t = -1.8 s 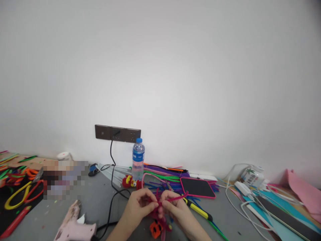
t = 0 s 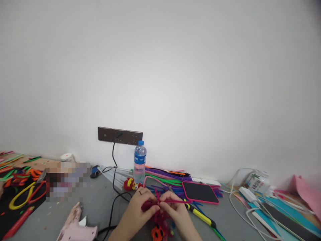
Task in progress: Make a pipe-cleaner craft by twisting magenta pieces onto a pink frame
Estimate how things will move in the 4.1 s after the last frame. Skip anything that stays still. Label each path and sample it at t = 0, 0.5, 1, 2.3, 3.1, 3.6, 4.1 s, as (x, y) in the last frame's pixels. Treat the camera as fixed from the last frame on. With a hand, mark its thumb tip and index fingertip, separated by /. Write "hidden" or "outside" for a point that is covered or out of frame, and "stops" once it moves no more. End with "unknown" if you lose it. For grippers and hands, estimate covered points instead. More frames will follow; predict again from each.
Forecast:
magenta pipe cleaner twisted into a small piece: (164, 202) (165, 205) (164, 203) (161, 202) (161, 203) (164, 210) (163, 206)
left hand: (158, 208)/(157, 208) (157, 200)/(153, 208) (161, 217)/(159, 219) (156, 205)/(158, 204) (156, 202)/(157, 203) (161, 205)/(161, 208) (160, 202)/(160, 205)
right hand: (160, 202)/(162, 203) (159, 206)/(162, 206) (162, 204)/(160, 206) (163, 199)/(166, 203) (163, 201)/(165, 204) (164, 213)/(160, 217) (164, 206)/(163, 210)

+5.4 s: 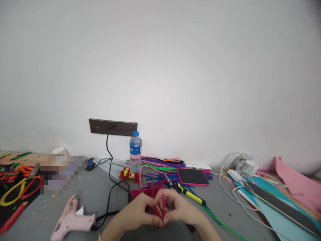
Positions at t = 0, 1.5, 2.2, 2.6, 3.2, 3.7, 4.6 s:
magenta pipe cleaner twisted into a small piece: (161, 210) (161, 191) (159, 193) (160, 193) (159, 194) (156, 189) (155, 189)
left hand: (166, 226)/(166, 224) (162, 198)/(161, 202) (163, 202)/(160, 207) (162, 199)/(159, 204) (161, 200)/(157, 210) (158, 188)/(158, 194) (155, 188)/(153, 199)
right hand: (163, 226)/(157, 208) (158, 190)/(161, 193) (158, 192)/(160, 191) (158, 192)/(160, 190) (158, 194)/(160, 196) (159, 192)/(157, 197) (158, 192)/(160, 197)

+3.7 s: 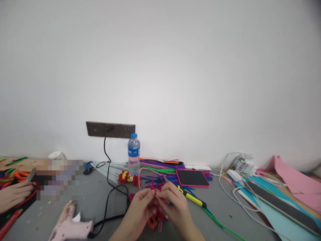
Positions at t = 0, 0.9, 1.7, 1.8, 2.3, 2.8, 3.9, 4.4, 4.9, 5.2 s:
magenta pipe cleaner twisted into a small piece: (155, 191) (154, 192) (160, 213) (159, 213) (155, 210) (154, 201) (155, 195) (143, 183) (139, 180) hidden
long magenta pipe cleaner: hidden hidden hidden hidden hidden hidden hidden (149, 196) (176, 180) (183, 183)
left hand: (156, 191)/(157, 197) (154, 190)/(152, 202) (162, 217)/(159, 227) (161, 218)/(160, 228) (159, 218)/(159, 228) (158, 206)/(155, 211) (154, 195)/(153, 199) (143, 180)/(142, 180) (141, 181)/(141, 181) (148, 199)/(150, 201)
right hand: (158, 195)/(156, 200) (157, 195)/(159, 200) (162, 221)/(163, 215) (161, 219)/(163, 214) (157, 216)/(158, 208) (155, 201)/(155, 199) (154, 195)/(157, 197) (157, 196)/(149, 199) (176, 176)/(175, 183) (178, 172)/(181, 186)

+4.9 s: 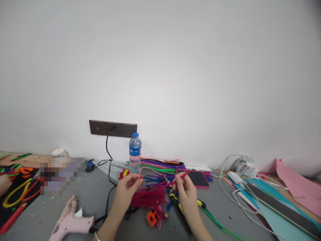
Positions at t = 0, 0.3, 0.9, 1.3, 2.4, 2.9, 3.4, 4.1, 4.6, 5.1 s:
long magenta pipe cleaner: (177, 179) (183, 183) (179, 183) (179, 182) (164, 187) (163, 190) (163, 187) (159, 183) (163, 184) (164, 193)
left hand: (142, 179)/(141, 179) (148, 198)/(150, 199) (146, 197)/(152, 197) (147, 210)/(150, 209) (157, 204)/(155, 202) (152, 188)/(149, 186) (157, 197)/(153, 196) (158, 203)/(155, 204) (159, 197)/(155, 199) (152, 190)/(150, 196)
right hand: (176, 175)/(176, 182) (178, 172)/(181, 186) (176, 172)/(178, 184) (178, 171)/(172, 177) (162, 182)/(160, 190) (155, 192)/(157, 192) (159, 191)/(158, 190) (157, 194)/(157, 191) (159, 189)/(159, 191) (160, 193)/(162, 195)

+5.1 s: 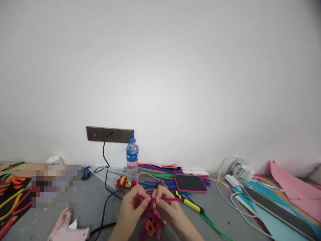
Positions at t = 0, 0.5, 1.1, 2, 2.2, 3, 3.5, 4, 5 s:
long magenta pipe cleaner: (161, 199) (168, 183) (168, 184) (163, 195) (162, 194) (162, 196) (163, 198) (164, 201) (166, 192)
left hand: (149, 196)/(147, 203) (148, 228)/(145, 230) (137, 223)/(145, 217) (150, 198)/(146, 194) (150, 198)/(145, 194) (150, 199)/(147, 197) (149, 196)/(147, 197) (150, 201)/(150, 196) (149, 226)/(144, 219)
right hand: (157, 199)/(159, 202) (168, 183)/(167, 186) (167, 182)/(168, 184) (157, 193)/(163, 197) (157, 193)/(162, 197) (155, 195)/(159, 199) (156, 199)/(157, 201) (157, 206)/(157, 206) (159, 195)/(161, 195)

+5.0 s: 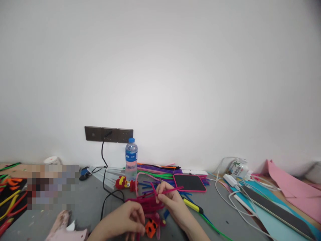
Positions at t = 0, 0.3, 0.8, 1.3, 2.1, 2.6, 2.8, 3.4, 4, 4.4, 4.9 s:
long magenta pipe cleaner: (165, 192) (161, 199) (159, 200) (154, 202) (157, 198) (157, 196) (157, 196) (157, 197) (157, 195) (155, 196) (155, 197)
left hand: (148, 227)/(143, 220) (151, 204)/(148, 207) (151, 199)/(146, 205) (153, 224)/(148, 220) (153, 207)/(149, 206) (148, 201)/(147, 203) (148, 201)/(146, 205) (146, 201)/(147, 208) (149, 198)/(149, 198) (147, 198)/(149, 202) (151, 196)/(149, 198)
right hand: (158, 195)/(160, 195) (151, 201)/(156, 201) (152, 204)/(154, 203) (151, 208)/(153, 206) (152, 201)/(155, 200) (152, 197)/(155, 197) (152, 198)/(155, 198) (151, 195)/(157, 201) (154, 193)/(157, 199) (152, 193)/(158, 200) (153, 197)/(155, 201)

